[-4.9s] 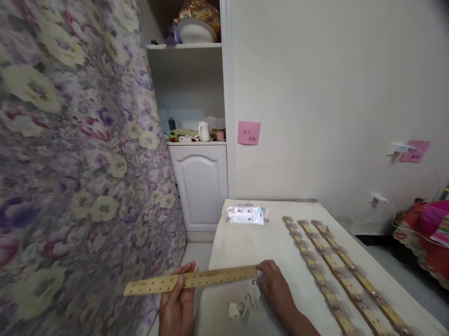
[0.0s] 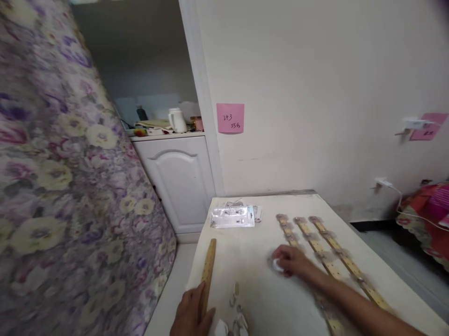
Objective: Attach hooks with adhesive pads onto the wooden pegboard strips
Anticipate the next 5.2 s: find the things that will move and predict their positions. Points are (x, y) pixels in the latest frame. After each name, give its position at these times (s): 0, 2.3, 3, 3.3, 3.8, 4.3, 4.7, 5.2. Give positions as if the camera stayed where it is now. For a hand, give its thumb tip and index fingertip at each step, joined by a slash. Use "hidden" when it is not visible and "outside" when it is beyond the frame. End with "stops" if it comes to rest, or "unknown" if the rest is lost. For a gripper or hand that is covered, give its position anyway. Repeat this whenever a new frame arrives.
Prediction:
wooden pegboard strip: (327, 260) (304, 255) (221, 281) (214, 277) (230, 265) (242, 273) (240, 269) (239, 270)
clear square adhesive hook: hidden hidden (178, 263) (189, 253) (205, 239) (220, 240) stops
left hand: (207, 306)/(205, 283) (234, 330)/(235, 314) (220, 318)/(224, 308) (217, 308)/(220, 303) (229, 278)/(233, 281) (237, 276)/(241, 285) (238, 272)/(239, 283) (236, 272)/(238, 284)
right hand: (278, 262)/(275, 260) outside/(364, 303) outside outside (260, 319)/(261, 323) (258, 288)/(259, 295) (246, 278)/(247, 282) (252, 269)/(254, 278)

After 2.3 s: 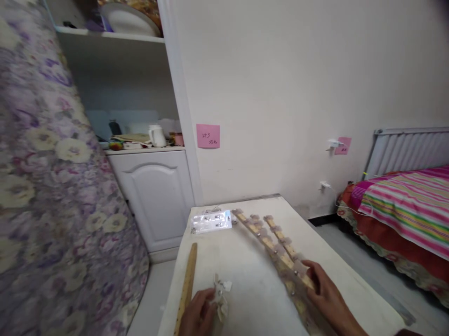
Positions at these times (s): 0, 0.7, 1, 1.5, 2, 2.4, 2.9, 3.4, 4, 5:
wooden pegboard strip: (275, 251) (198, 291) (191, 287) (208, 270) (220, 274) (218, 270) (216, 269) (215, 267) stops
clear square adhesive hook: hidden (166, 260) (176, 251) (190, 238) (202, 239) (201, 238) (200, 238) (203, 239) (206, 240) (218, 238)
left hand: (216, 302)/(217, 293) (205, 295)/(208, 291) (202, 288)/(204, 287) (211, 266)/(214, 270) (218, 265)/(221, 273) (218, 264)/(220, 274) (217, 263)/(219, 274) (218, 267)/(220, 278) (220, 270)/(218, 283) (218, 277)/(223, 284)
right hand: (309, 285)/(304, 263) (242, 334)/(237, 316) (233, 320)/(228, 316) (236, 291)/(237, 295) (234, 271)/(236, 278) (225, 266)/(226, 270) (231, 261)/(232, 269) (226, 252)/(221, 257) (223, 254)/(219, 259) (221, 247)/(222, 250)

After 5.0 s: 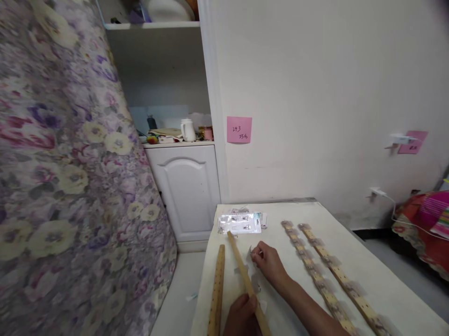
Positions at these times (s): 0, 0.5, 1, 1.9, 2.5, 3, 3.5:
wooden pegboard strip: (246, 279) (248, 277) (250, 275) (208, 275) (206, 269) (200, 268) (206, 271)
clear square adhesive hook: (251, 243) (258, 243) (257, 244) (258, 250) stops
right hand: (255, 254)/(256, 258) (259, 239)/(255, 230) (258, 238)/(255, 237) (264, 310)/(261, 299) (266, 294)/(265, 300) (269, 300)/(268, 302) (277, 286)/(277, 296)

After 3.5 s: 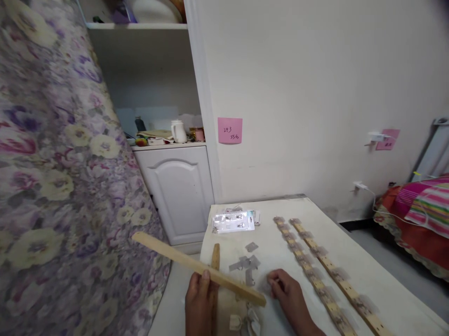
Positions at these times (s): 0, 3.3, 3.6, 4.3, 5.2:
wooden pegboard strip: (201, 269) (218, 302) (220, 301) (214, 300) (219, 290)
left hand: (211, 270)/(215, 273) (226, 328)/(219, 300) (229, 322)/(219, 298) (225, 322)/(216, 299) (230, 316)/(220, 295)

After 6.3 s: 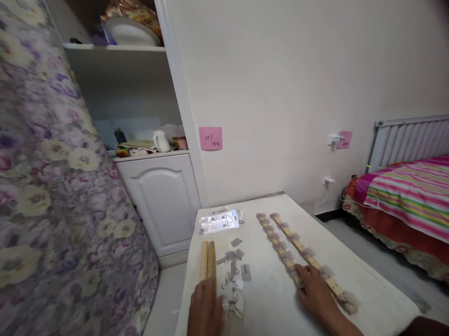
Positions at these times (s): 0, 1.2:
wooden pegboard strip: (284, 257) (269, 266)
left hand: (216, 295)/(215, 279) outside/(272, 293)
right hand: (306, 291)/(297, 267) (270, 269)/(276, 254)

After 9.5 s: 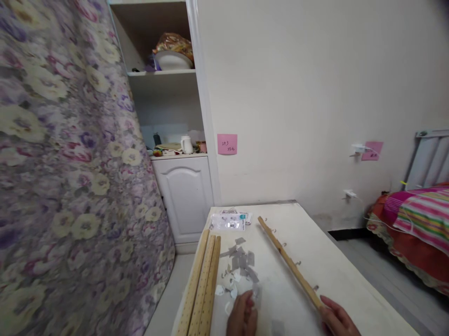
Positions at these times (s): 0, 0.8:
wooden pegboard strip: (291, 265) (243, 267)
right hand: (326, 302)/(324, 298) (266, 291)/(266, 288)

